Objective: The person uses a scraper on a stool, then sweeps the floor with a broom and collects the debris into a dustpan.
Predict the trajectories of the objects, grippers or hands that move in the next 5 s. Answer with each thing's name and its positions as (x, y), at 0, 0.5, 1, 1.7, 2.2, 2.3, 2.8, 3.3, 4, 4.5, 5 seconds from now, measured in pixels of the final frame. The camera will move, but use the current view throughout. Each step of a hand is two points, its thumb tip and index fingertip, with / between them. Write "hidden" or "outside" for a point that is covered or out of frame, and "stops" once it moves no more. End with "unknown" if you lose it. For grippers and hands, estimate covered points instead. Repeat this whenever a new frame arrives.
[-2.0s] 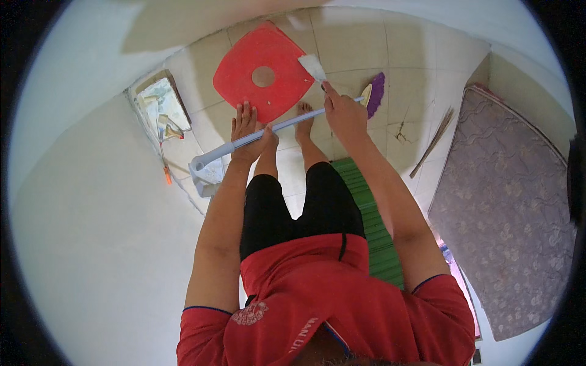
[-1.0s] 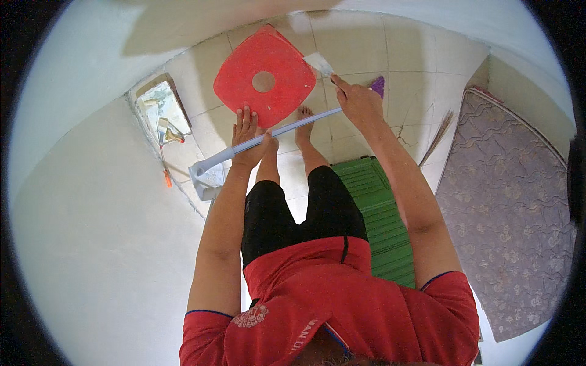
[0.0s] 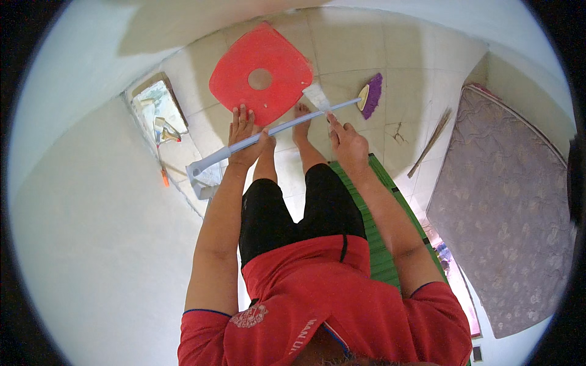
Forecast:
metal scraper with black handle: (321, 103) (316, 97) (315, 100) (326, 85) (332, 86) (332, 87) (332, 86) (331, 81) (317, 88) (317, 85) (321, 95)
broom with light blue handle and purple bristles: (284, 126) (284, 126) (284, 126) (288, 124) (291, 123) (292, 122) (295, 122) (305, 120) (306, 106) stops
left hand: (267, 131)/(251, 110) (267, 130)/(251, 109) (267, 130)/(251, 110) (265, 130)/(251, 110) (263, 132)/(251, 110) (262, 132)/(251, 109) (260, 133)/(251, 110) (274, 129)/(262, 101) (290, 106)/(277, 79) unknown
right hand: (335, 131)/(331, 113) (324, 128)/(323, 110) (321, 131)/(321, 112) (335, 102)/(335, 91) (343, 101)/(340, 93) (342, 99)/(338, 92) (345, 96)/(341, 91) (345, 93)/(339, 88) (331, 99)/(325, 96) (331, 98)/(325, 94) (334, 113)/(330, 105)

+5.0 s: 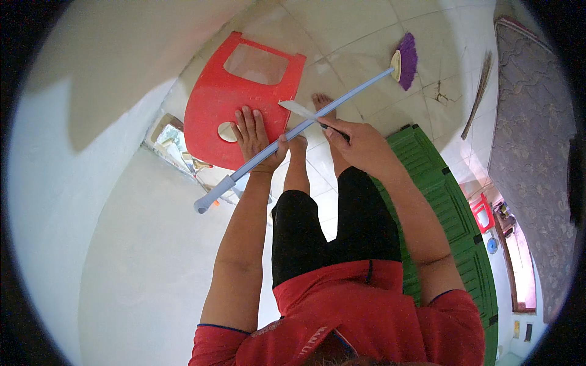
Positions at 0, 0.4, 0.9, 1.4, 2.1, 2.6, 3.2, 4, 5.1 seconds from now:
metal scraper with black handle: (309, 115) (311, 117) (313, 110) (304, 108) (308, 111) (312, 113) (303, 117) (312, 118) (306, 104)
right hand: (332, 136)/(326, 123) (335, 137)/(328, 122) (343, 123)/(333, 111) (333, 122)/(322, 108) (338, 127)/(330, 115) (338, 127)/(330, 115) (317, 138)/(311, 128) (332, 136)/(325, 125) (311, 128)/(315, 115)

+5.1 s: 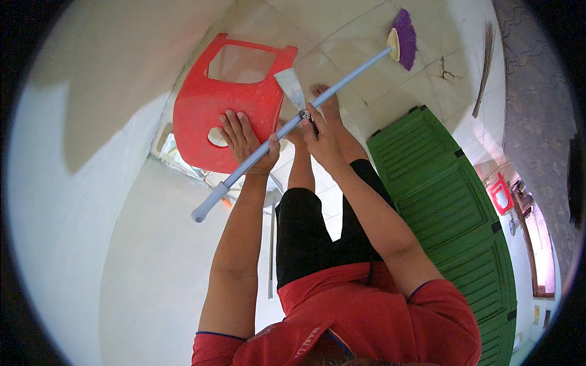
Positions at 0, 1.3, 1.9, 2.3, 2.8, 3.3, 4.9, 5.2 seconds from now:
metal scraper with black handle: (297, 97) (273, 96) (274, 114) (257, 106) (268, 94) (258, 97) (285, 127) (277, 126)
broom with light blue handle and purple bristles: (299, 119) (292, 125) (289, 128) (286, 130) (285, 130) (286, 130) (291, 160) (290, 162)
left hand: (275, 133)/(240, 111) (275, 133)/(241, 111) (278, 132)/(242, 112) (279, 132)/(243, 111) (280, 133)/(244, 110) (282, 133)/(245, 109) (285, 164)/(254, 149) (285, 165)/(254, 150)
right hand: (304, 122)/(308, 107) (292, 115)/(293, 96) (300, 140)/(292, 114) (284, 133)/(276, 106) (289, 120)/(286, 95) (282, 116)/(278, 94) (305, 153)/(304, 128) (298, 152)/(297, 129)

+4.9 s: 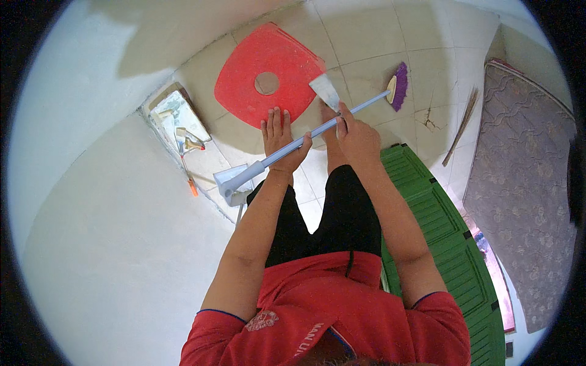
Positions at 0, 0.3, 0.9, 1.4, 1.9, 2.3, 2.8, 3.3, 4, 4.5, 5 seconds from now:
metal scraper with black handle: (330, 97) (324, 93) (319, 116) (299, 114) (305, 118) (290, 122) (273, 112) (256, 94) (248, 103) (253, 111) (262, 103)
broom with light blue handle and purple bristles: (316, 132) (314, 134) (317, 156) (312, 154) (309, 148) (307, 149) stops
left hand: (308, 135)/(286, 112) (308, 136)/(286, 112) (309, 161)/(280, 142) (305, 157)/(281, 137) (303, 150)/(280, 130) (302, 151)/(280, 131) (306, 151)/(282, 131) (306, 153)/(285, 129) stops
right hand: (339, 122)/(343, 104) (334, 119)/(338, 102) (336, 134)/(331, 117) (319, 128)/(315, 112) (318, 133)/(317, 117) (306, 135)/(302, 119) (289, 126)/(287, 110) (271, 113)/(271, 94) (259, 117)/(261, 100) (261, 125)/(263, 106) (266, 119)/(271, 98)

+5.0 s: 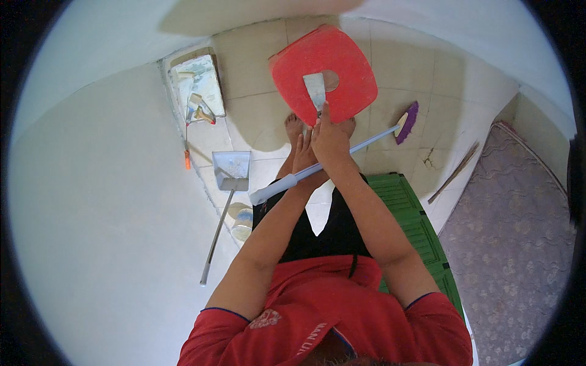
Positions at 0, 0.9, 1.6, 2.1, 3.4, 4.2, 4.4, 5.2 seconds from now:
metal scraper with black handle: (318, 97) (341, 65) (381, 111) (356, 108) (316, 116) (368, 127) (388, 116) (378, 109)
broom with light blue handle and purple bristles: (338, 156) (342, 154) (342, 154) (340, 157) (336, 160) (344, 147) (348, 146) (362, 129)
left hand: (341, 157)/(327, 127) (335, 158)/(321, 134) (333, 157)/(319, 135) (336, 159)/(320, 139) (334, 162)/(319, 136) (333, 150)/(319, 124) (329, 149)/(317, 124) (339, 126)/(337, 101)
right hand: (318, 113)/(327, 96) (341, 91)/(350, 78) (396, 127)/(390, 110) (376, 120)/(365, 107) (328, 141)/(329, 120) (372, 151)/(379, 135) (379, 135)/(386, 126) (381, 122)/(370, 120)

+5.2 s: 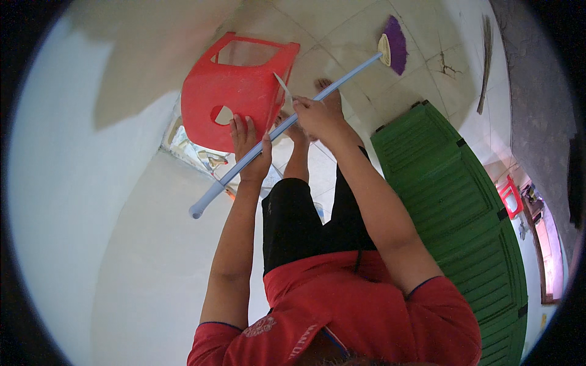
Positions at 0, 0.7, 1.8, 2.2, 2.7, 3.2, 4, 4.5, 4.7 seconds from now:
metal scraper with black handle: (287, 91) (286, 85) (289, 78) (283, 74) (269, 77) (277, 68) (292, 99) (270, 111) (260, 109)
broom with light blue handle and purple bristles: (295, 118) (298, 114) (300, 113) (298, 114) (297, 115) (290, 121) (289, 145) (289, 141) (291, 139)
red plastic stool: (235, 93) (235, 93) (235, 93) (235, 93) (235, 93) (235, 93) (224, 108) (215, 117) (215, 117)
left hand: (266, 136)/(248, 118) (266, 139)/(247, 118) (265, 137)/(248, 117) (268, 138)/(248, 117) (270, 139)/(249, 118) (272, 137)/(249, 116) (277, 154)/(249, 149) (272, 156)/(245, 145) (271, 155)/(248, 141)
right hand: (296, 104)/(294, 105) (296, 95)/(293, 99) (297, 90)/(294, 90) (293, 88)/(294, 85) (283, 86)/(282, 81) (284, 91)/(298, 83) (276, 102)/(286, 97) (284, 123)/(284, 112) (271, 119)/(268, 112)

